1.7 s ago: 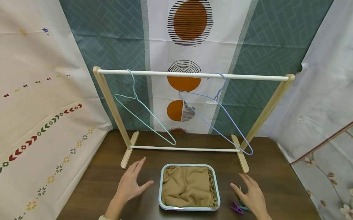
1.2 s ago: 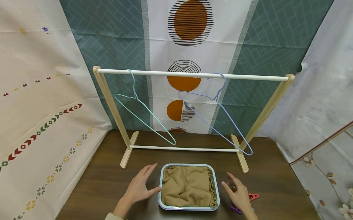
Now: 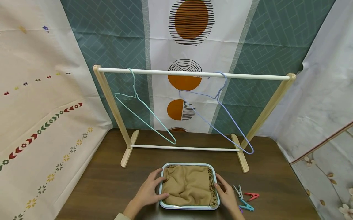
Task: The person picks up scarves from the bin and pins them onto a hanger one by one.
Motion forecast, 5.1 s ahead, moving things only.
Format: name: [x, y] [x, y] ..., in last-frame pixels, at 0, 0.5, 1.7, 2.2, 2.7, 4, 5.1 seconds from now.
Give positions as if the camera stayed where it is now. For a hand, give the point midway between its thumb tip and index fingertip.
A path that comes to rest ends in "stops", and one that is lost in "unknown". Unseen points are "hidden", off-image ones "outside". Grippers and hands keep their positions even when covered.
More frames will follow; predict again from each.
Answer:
tan fringed scarf: [189, 186] [189, 186] [189, 185] [189, 185] [189, 185] [185, 180] [168, 174]
left hand: [167, 187] [169, 189] [170, 187] [164, 171] [169, 177] [170, 174] [151, 161]

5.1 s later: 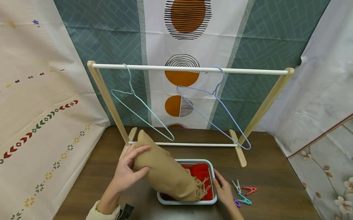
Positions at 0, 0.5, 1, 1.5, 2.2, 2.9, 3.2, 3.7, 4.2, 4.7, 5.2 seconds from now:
tan fringed scarf: [166, 171] [156, 160] [142, 148] [126, 142] [111, 138] [104, 140] [105, 142] [111, 146] [121, 151] [118, 151] [121, 153]
left hand: [148, 158] [135, 140] [122, 121] [104, 110] [84, 104] [77, 106] [78, 108] [85, 113] [97, 119] [96, 122] [101, 123]
right hand: [212, 175] [212, 175] [212, 175] [212, 175] [213, 171] [202, 145] [193, 136] [171, 124] [158, 122] [154, 122] [157, 119]

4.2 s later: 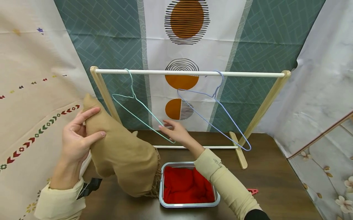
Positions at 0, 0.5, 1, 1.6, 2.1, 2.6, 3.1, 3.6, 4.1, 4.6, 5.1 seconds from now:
tan fringed scarf: [124, 153] [121, 153] [124, 155] [130, 158] [141, 156] [152, 155] [166, 154] [169, 154] stops
mint green wire hanger: [140, 109] [141, 109] [137, 104] [144, 98] [148, 106] [155, 117] [159, 127] [167, 122] [169, 118] stops
left hand: [100, 122] [100, 125] [104, 126] [115, 126] [131, 126] [140, 120] [148, 105] [154, 106] [160, 116] [161, 122] [164, 127]
right hand: [159, 124] [156, 124] [159, 122] [172, 122] [184, 131] [192, 140] [196, 150] [200, 149] [202, 143] [203, 142] [201, 146]

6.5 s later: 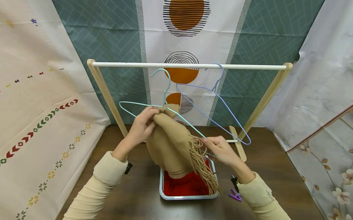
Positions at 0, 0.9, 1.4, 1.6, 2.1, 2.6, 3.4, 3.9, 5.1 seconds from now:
tan fringed scarf: [175, 147] [173, 146] [174, 146] [173, 146] [167, 144] [169, 147] [161, 141] [166, 140] [168, 144]
left hand: [157, 117] [174, 133] [173, 138] [178, 140] [186, 142] [174, 135] [155, 112] [172, 128] [138, 118]
right hand: [201, 146] [200, 141] [201, 141] [200, 142] [197, 144] [197, 144] [198, 149] [198, 144] [204, 140]

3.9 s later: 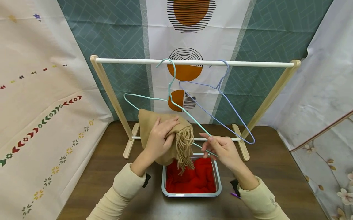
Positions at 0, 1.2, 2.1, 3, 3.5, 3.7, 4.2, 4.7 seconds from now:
tan fringed scarf: [169, 138] [171, 142] [168, 141] [176, 145] [177, 150] [176, 151] [184, 138] [183, 132]
mint green wire hanger: [169, 110] [171, 112] [179, 112] [176, 117] [173, 120] [172, 122] [178, 115] [183, 106]
left hand: [175, 126] [141, 115] [146, 119] [180, 124] [184, 136] [182, 135] [181, 118] [185, 129]
right hand: [202, 142] [208, 138] [214, 142] [212, 145] [211, 147] [210, 148] [211, 144] [212, 137]

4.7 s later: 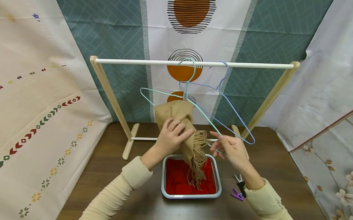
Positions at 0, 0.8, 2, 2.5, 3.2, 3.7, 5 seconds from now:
tan fringed scarf: [183, 133] [183, 140] [173, 144] [168, 146] [166, 144] [171, 139] [176, 148]
mint green wire hanger: [183, 108] [176, 115] [175, 111] [170, 114] [169, 113] [170, 112] [183, 116]
left hand: [186, 130] [178, 118] [186, 131] [189, 134] [183, 128] [186, 129] [152, 118]
right hand: [213, 139] [205, 145] [203, 142] [201, 142] [200, 144] [204, 140] [223, 144]

